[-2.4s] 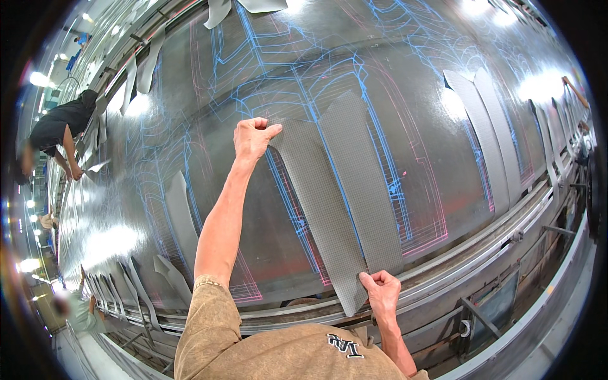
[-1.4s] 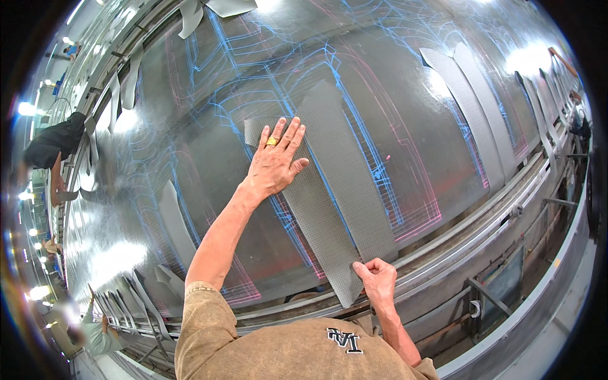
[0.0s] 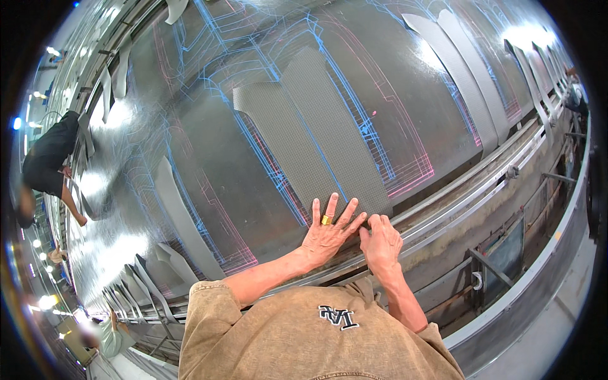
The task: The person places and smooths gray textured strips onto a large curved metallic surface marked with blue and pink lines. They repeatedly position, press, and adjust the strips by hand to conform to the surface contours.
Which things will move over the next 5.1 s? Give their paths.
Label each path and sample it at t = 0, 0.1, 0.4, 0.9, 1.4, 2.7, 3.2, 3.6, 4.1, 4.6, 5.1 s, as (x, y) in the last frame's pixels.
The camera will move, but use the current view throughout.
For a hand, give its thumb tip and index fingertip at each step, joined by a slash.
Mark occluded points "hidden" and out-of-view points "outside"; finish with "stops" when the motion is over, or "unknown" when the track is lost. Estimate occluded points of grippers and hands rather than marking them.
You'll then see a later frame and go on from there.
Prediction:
left hand: (345, 233)/(361, 213) (341, 237)/(359, 215) (236, 121)/(227, 120) (247, 101)/(234, 105) (249, 99)/(235, 108) (245, 96)/(234, 103) (245, 99)/(235, 107) (243, 97)/(235, 104) (240, 95)/(234, 99) (241, 97)/(234, 100) (242, 100)/(233, 104)
right hand: (363, 229)/(372, 227) (361, 230)/(369, 227) (328, 248)/(342, 212) (332, 250)/(343, 212) (332, 248)/(341, 211) (290, 171)/(292, 130) (277, 130)/(277, 96) (288, 162)/(285, 128) unknown

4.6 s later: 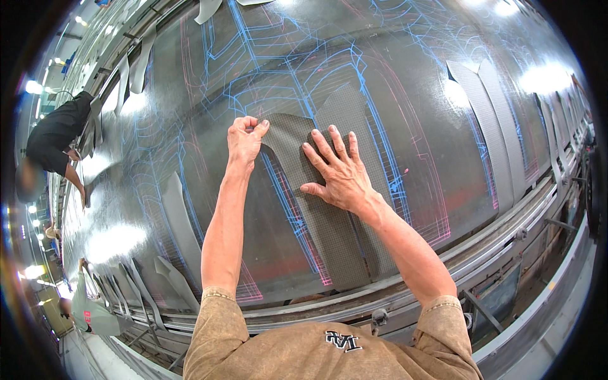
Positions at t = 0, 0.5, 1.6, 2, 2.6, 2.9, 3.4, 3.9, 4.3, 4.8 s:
gray textured strip: (313, 198) (313, 201) (311, 198) (312, 198) (316, 208) (322, 210) (323, 205) (316, 208) (277, 256) (320, 244)
left hand: (267, 122)/(258, 123) (267, 125)/(257, 127) (288, 147)/(271, 117) (278, 154)/(269, 133) (265, 133)/(253, 127) (294, 230)/(296, 227) (328, 278)/(327, 279) (329, 250)/(339, 249) (262, 302)/(293, 280) (267, 171)/(272, 166)
right hand: (302, 188)/(305, 145) (288, 191)/(298, 142) (292, 206)/(303, 166) (292, 201)/(304, 164) (357, 280)/(360, 269) (363, 284)/(365, 276) (358, 273)/(363, 275) (345, 282)/(352, 295) (308, 360)/(337, 367) (368, 318)/(371, 320)

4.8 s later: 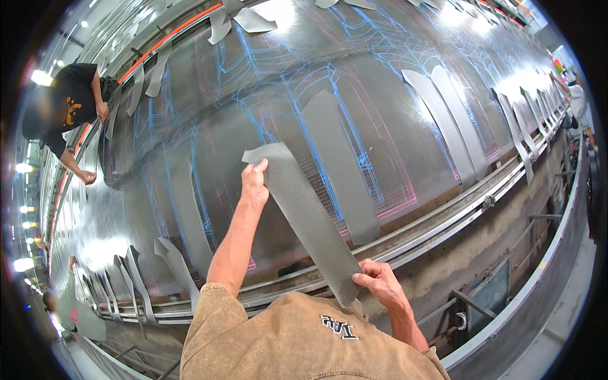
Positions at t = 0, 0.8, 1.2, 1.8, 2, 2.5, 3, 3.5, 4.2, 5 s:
gray textured strip: (307, 217) (309, 190) (310, 186) (310, 189) (309, 188) (304, 189) (300, 191) (304, 189) stops
left hand: (265, 157)/(268, 155) (269, 120)/(266, 120) (273, 119)/(270, 120) (272, 120)/(267, 122) (271, 120)/(266, 122) (269, 118)/(265, 118) (268, 116)/(263, 116) (270, 118)/(264, 118) stops
right hand: (354, 274)/(356, 278) (350, 251)/(351, 250) (351, 248)/(351, 251) stops

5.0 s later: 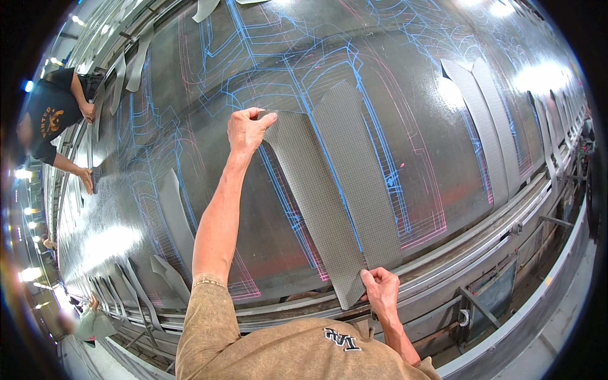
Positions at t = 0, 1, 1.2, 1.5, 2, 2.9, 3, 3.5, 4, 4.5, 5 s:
gray textured strip: (318, 205) (319, 209) (318, 210) (321, 211) (315, 200) (310, 194) (323, 201) stops
gray textured strip: (173, 278) (173, 278) (173, 278) (173, 278) (173, 278) (173, 278) (173, 278) (173, 278) (173, 278) (173, 278) (197, 280)
left hand: (273, 117)/(266, 117) (306, 149)/(307, 123) (310, 153)/(309, 124) (322, 178)/(324, 146) (341, 245)/(350, 213) (350, 284)/(366, 258) (344, 266)/(353, 232) (302, 158)/(294, 125) (325, 170)/(321, 138) (234, 302)/(222, 294) (206, 294)/(196, 291)
right hand: (365, 270)/(363, 279) (363, 270)/(362, 279) (363, 271)/(363, 280) (364, 270)/(362, 278) (362, 271)/(361, 278) (367, 275)/(371, 273) (371, 274)/(375, 272) (371, 272)/(378, 270) (373, 270)/(378, 268) (374, 254)/(378, 253) (329, 317)/(329, 314)

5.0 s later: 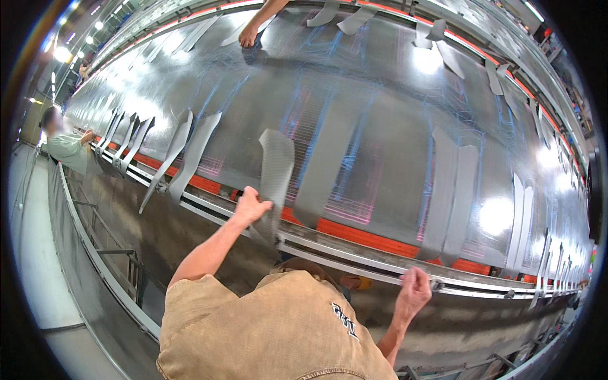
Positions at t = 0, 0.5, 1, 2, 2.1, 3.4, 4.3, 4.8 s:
gray textured strip: (274, 185) (295, 203) (285, 207) (301, 159) (301, 158) (295, 158) (296, 152) (298, 150)
left hand: (269, 203)/(254, 195) (287, 198)/(293, 196) (288, 146)/(294, 150) (311, 101)/(298, 100) stops
right hand: (409, 269)/(407, 267) (288, 237)/(300, 225) (279, 268)/(285, 266) (294, 216)/(295, 220) (294, 216)/(294, 220) (287, 212)/(285, 221) stops

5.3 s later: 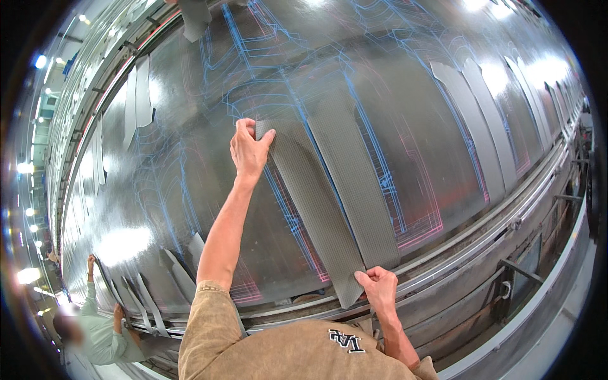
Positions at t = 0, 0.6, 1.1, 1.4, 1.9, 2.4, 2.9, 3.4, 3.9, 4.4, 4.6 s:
gray textured strip: (316, 207) (323, 213) (323, 216) (327, 218) (322, 207) (314, 199) (321, 219) stops
left hand: (271, 133)/(256, 126) (306, 153)/(302, 129) (306, 154)/(305, 129) unknown
right hand: (358, 273)/(362, 278) (357, 273)/(360, 279) (357, 273)/(360, 278) (356, 273)/(359, 278) (354, 274)/(360, 280) (363, 276)/(376, 276) (367, 274)/(376, 274) (366, 275)/(376, 274) (366, 273)/(376, 272) stops

